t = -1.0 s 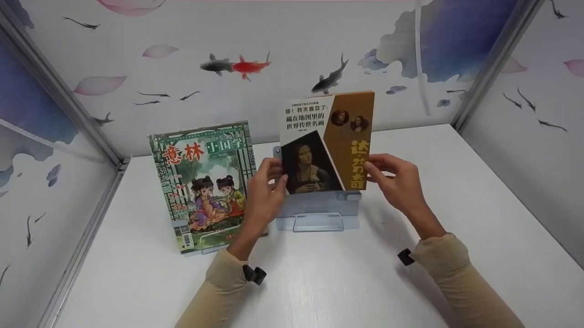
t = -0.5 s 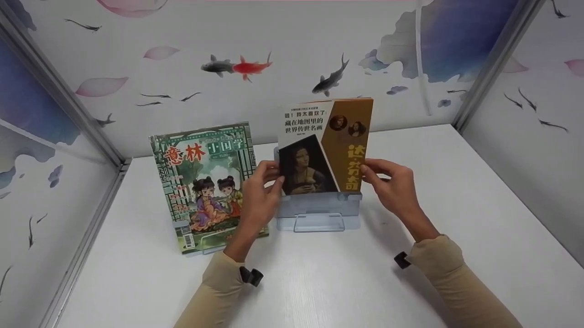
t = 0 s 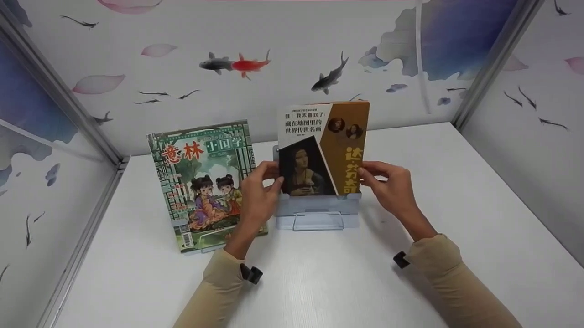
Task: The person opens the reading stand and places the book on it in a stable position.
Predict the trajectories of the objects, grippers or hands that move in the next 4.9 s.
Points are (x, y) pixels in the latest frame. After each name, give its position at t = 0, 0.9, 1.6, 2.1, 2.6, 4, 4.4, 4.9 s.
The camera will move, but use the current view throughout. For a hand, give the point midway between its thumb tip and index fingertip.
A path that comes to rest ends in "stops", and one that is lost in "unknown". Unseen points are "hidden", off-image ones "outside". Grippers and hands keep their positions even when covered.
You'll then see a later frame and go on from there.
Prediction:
brown and white art book: (322, 150) (321, 162) (322, 168) (321, 176) (321, 178) (357, 160) stops
pale blue reading stand with wire lip: (318, 214) (318, 214) (318, 214) (318, 214) (318, 222) (348, 200) stops
left hand: (288, 174) (289, 184) (290, 185) (290, 187) (287, 188) (320, 169) (316, 170) (254, 175)
right hand: (362, 169) (363, 174) (363, 181) (363, 182) (359, 186) (391, 177) (397, 162) (338, 182)

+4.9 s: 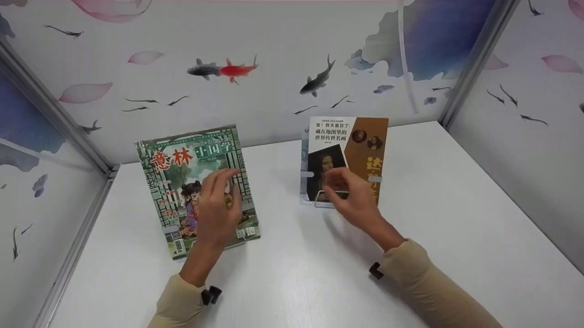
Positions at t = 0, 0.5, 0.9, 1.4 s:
green illustrated magazine: (197, 191) (197, 191) (201, 190) (226, 176)
pale blue reading stand with wire lip: (228, 247) (228, 247) (219, 246) (244, 228)
left hand: (244, 179) (167, 183) (167, 191) (192, 178)
right hand: (329, 183) (285, 197) (261, 203) (278, 186)

